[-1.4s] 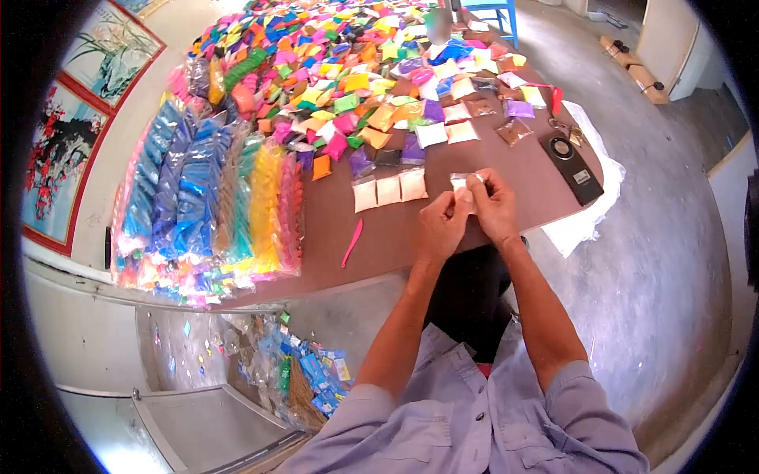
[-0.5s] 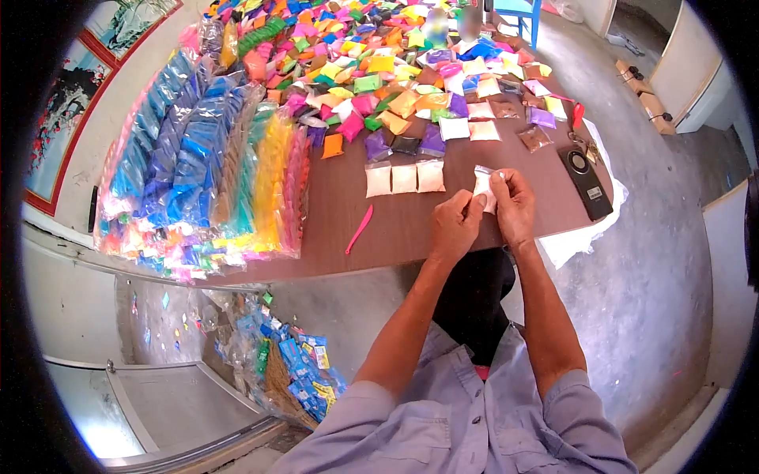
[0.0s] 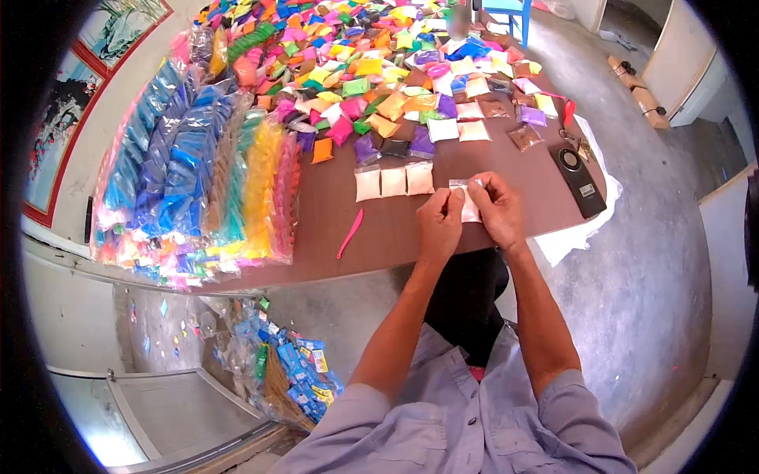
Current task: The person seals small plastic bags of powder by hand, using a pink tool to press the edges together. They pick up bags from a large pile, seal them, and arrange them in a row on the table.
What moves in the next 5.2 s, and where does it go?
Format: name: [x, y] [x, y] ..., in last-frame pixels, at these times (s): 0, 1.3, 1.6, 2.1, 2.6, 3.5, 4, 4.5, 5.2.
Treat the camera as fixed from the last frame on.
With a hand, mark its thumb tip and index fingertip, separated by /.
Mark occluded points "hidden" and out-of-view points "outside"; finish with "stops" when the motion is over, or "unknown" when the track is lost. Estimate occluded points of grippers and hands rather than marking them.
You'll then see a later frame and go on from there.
left hand: [459, 190]/[456, 203] [458, 190]/[456, 197] [458, 192]/[454, 202] [467, 191]/[458, 210] [474, 194]/[465, 206] [474, 198]/[464, 212] [461, 194]/[455, 207] [455, 192]/[448, 206] [452, 190]/[452, 194]

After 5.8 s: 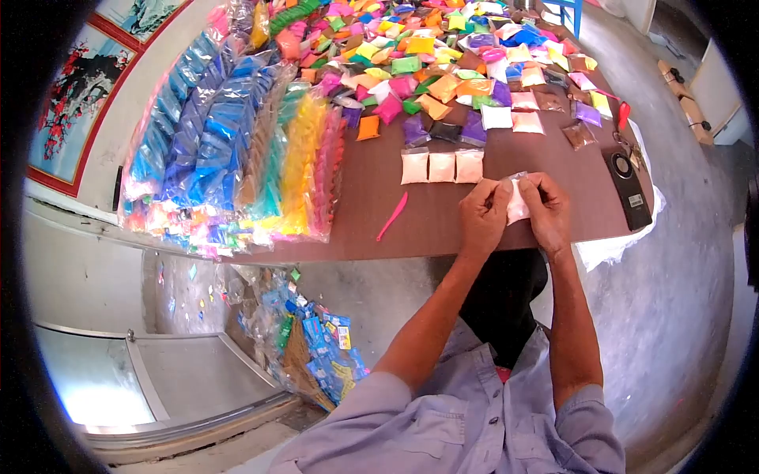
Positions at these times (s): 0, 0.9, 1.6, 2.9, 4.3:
small clear bag of pale peach powder: [516, 200] [522, 197] [517, 192] [527, 91] [513, 99]
left hand: [506, 185]/[504, 190] [517, 187]/[510, 202] [516, 192]/[510, 200] [535, 95]/[519, 102] [506, 86]/[497, 105]
right hand: [522, 183]/[517, 184] [535, 174]/[529, 179] [528, 174]/[521, 180] [537, 73]/[523, 77] [516, 79]/[510, 94]

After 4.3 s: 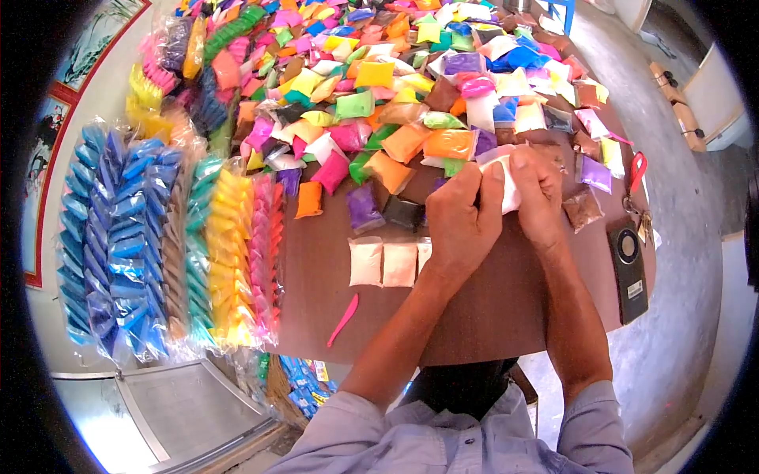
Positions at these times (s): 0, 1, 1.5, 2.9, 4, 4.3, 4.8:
small clear bag of pale peach powder: [504, 185] [507, 166] [503, 163] [499, 187] [505, 160] [516, 157] [498, 170]
left hand: [496, 168]/[478, 192] [518, 174]/[498, 198] [516, 176]/[491, 200] [493, 163]/[488, 162] [503, 175]/[489, 194] [509, 175]/[499, 194] [495, 166]/[480, 191]
right hand: [512, 153]/[500, 173] [527, 144]/[510, 166] [525, 147]/[507, 165] [504, 152]/[489, 161] [523, 137]/[506, 151] [537, 133]/[519, 144] [510, 147]/[497, 151]

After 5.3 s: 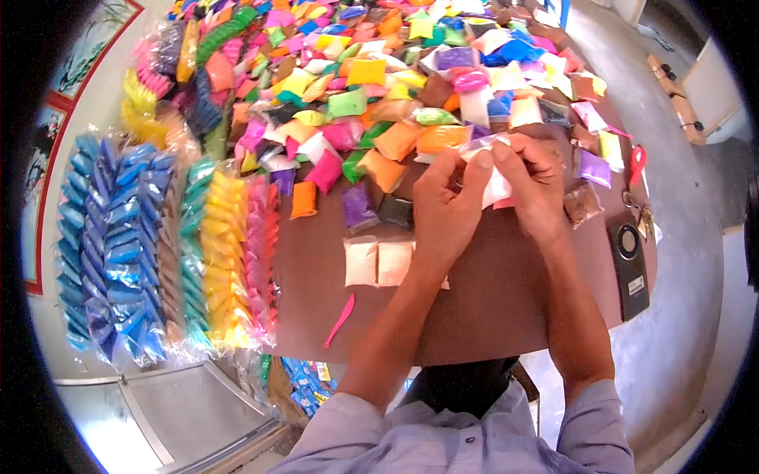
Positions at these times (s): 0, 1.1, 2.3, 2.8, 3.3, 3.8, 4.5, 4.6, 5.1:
small clear bag of pale peach powder: [491, 173] [493, 176] [487, 160] [491, 159] [492, 169] [491, 176] [495, 178] [499, 176] [504, 185]
left hand: [483, 157]/[473, 179] [479, 157]/[474, 168] [492, 163]/[485, 173] [500, 168]/[490, 173] [482, 156]/[470, 183] [480, 154]/[470, 180] [490, 160]/[483, 174] [493, 160]/[489, 173] [495, 172]/[486, 193]
right hand: [496, 147]/[486, 149] [498, 145]/[487, 149] [504, 138]/[489, 150] [506, 138]/[493, 144] [500, 144]/[490, 148] [497, 147]/[487, 150] [501, 146]/[489, 147] [507, 145]/[493, 145] [518, 161]/[511, 161]

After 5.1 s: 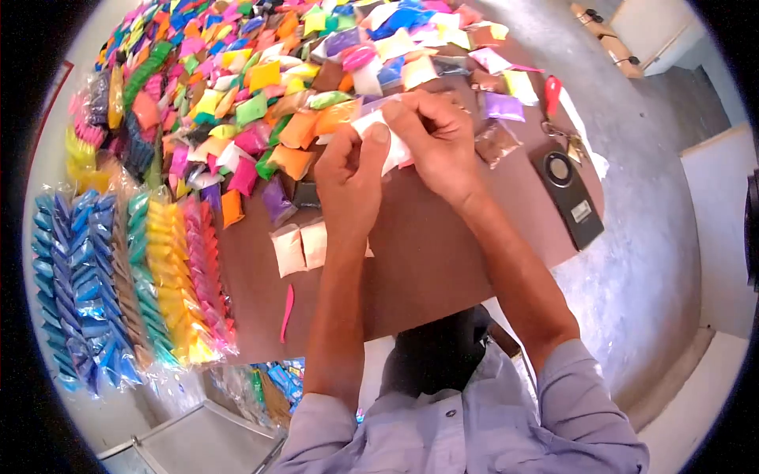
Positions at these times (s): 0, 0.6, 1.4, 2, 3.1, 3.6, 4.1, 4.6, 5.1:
small clear bag of pale peach powder: [389, 139] [451, 301] [445, 298] [446, 301] [453, 320] [456, 317] [454, 317] [458, 317] [464, 314]
pink plastic tool: hidden hidden [287, 317] [287, 315] [424, 306] [438, 295] [428, 282] [434, 306] [443, 288]
left hand: [379, 129]/[377, 152] [454, 306]/[452, 300] [294, 326]/[283, 320] [286, 319]/[281, 314] [424, 309]/[424, 303] [440, 294]/[435, 288] [431, 285]/[425, 278] [436, 311]/[430, 304] [445, 292]/[439, 286]
right hand: [393, 111]/[390, 114] [465, 284]/[458, 278] [443, 318]/[450, 294] [438, 328]/[442, 302] [458, 332]/[456, 325] [455, 332]/[456, 321] [457, 332]/[456, 321] [459, 330]/[462, 321] [461, 328]/[466, 325]

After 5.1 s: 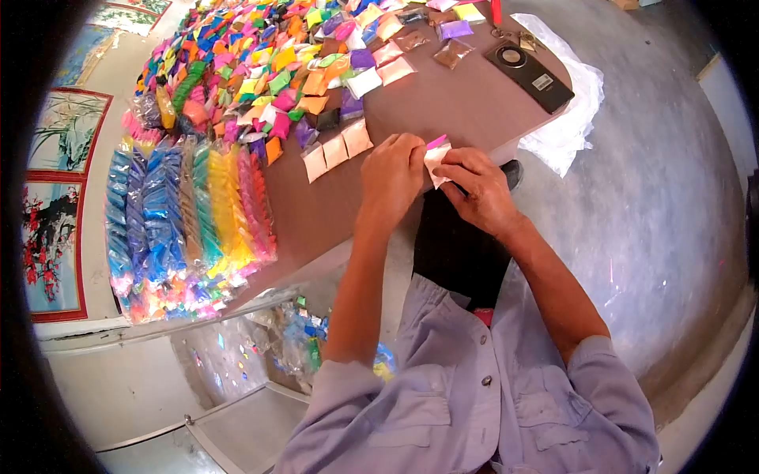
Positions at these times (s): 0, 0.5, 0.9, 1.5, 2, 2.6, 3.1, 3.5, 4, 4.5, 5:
pink plastic tool: [422, 150] [414, 169] [407, 170] [413, 184] [410, 185] [402, 194] [397, 184] [402, 184] [392, 177] [431, 179] [434, 172]
left hand: [420, 147]/[416, 146] [411, 167]/[408, 166] [406, 166]/[403, 167] [409, 182]/[407, 182] [408, 186]/[406, 187] [402, 193]/[401, 194] [398, 181]/[396, 183] [402, 183]/[400, 186] [392, 169]/[389, 175] [430, 181]/[426, 176] [429, 170]/[427, 170]
right hand: [447, 185]/[442, 170] [447, 186]/[440, 169] [446, 187]/[440, 167] [440, 184]/[439, 156] [440, 184]/[439, 157] [448, 188]/[439, 160] [449, 186]/[443, 161] [448, 186]/[443, 163] [448, 184]/[445, 164] [446, 171]/[448, 187] [446, 171]/[452, 190]

